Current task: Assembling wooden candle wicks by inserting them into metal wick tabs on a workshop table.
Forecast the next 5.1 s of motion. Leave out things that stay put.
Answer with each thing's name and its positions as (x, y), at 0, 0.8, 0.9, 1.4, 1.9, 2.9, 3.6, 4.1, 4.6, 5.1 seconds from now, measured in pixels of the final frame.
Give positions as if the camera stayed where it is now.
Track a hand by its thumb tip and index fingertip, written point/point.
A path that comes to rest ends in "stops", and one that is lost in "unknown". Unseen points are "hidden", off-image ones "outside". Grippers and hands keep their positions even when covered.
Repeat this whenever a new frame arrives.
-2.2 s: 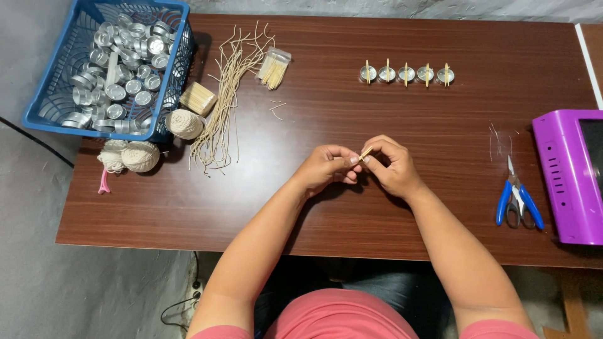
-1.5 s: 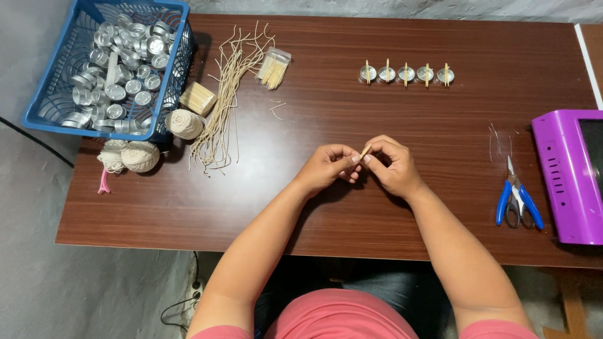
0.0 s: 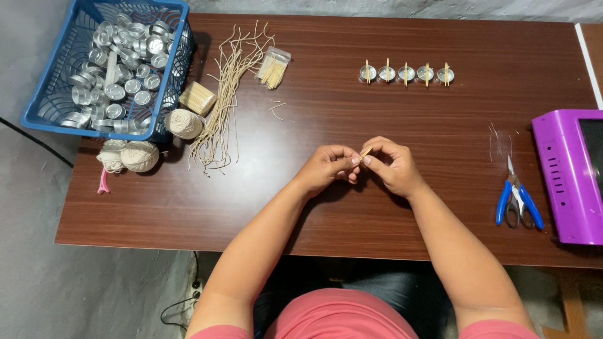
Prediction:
right hand: (363, 158)/(362, 156) (363, 160)/(363, 161) (362, 160)/(363, 161) (361, 158)/(363, 159) (364, 156)/(364, 159) (361, 156)/(363, 161) (361, 156)/(362, 159) (363, 155)/(361, 152) (364, 159)/(368, 138) (365, 158)/(368, 138)

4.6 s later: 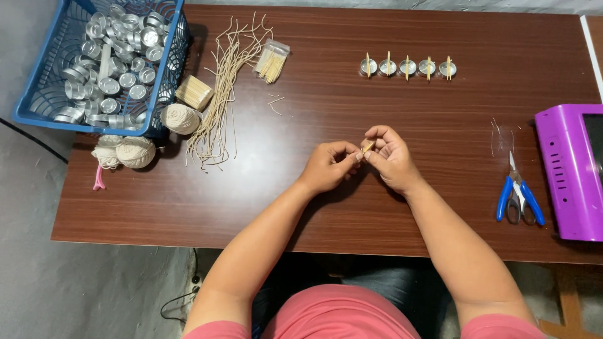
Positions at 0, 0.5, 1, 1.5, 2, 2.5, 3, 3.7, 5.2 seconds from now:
wooden stick with short wick: (367, 148) (367, 148) (365, 151) (363, 148) (356, 132) (356, 132) (355, 132) (354, 133) (363, 125)
left hand: (360, 155)/(363, 156) (360, 153)/(364, 154) (359, 155)/(363, 158) (358, 154)/(360, 155) (354, 137)/(355, 136) (356, 142)/(355, 137) (357, 142)/(356, 136) (354, 139)/(353, 134) (138, 106)/(120, 114)
right hand: (364, 154)/(368, 133) (364, 154)/(368, 133) (360, 155)/(357, 147) (360, 152)/(356, 147) (349, 149)/(350, 146) (351, 148)/(347, 151) (352, 150)/(349, 152) (354, 151)/(358, 156) (359, 141)/(358, 147)

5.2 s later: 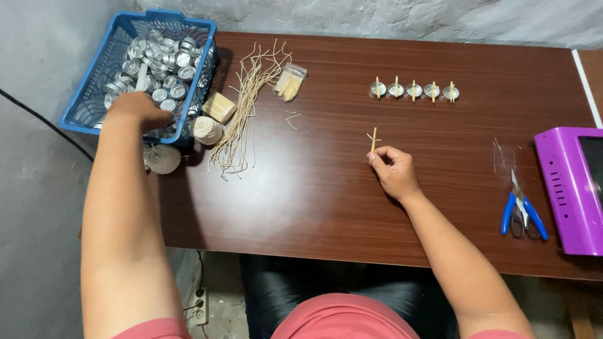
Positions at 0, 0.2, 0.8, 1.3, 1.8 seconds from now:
small aluminum tealight cup: hidden hidden hidden (165, 66) (321, 127)
left hand: (169, 119)/(152, 125) (173, 131)/(157, 130) (167, 130)/(172, 122) (179, 72)/(175, 53) (313, 114)/(329, 108)

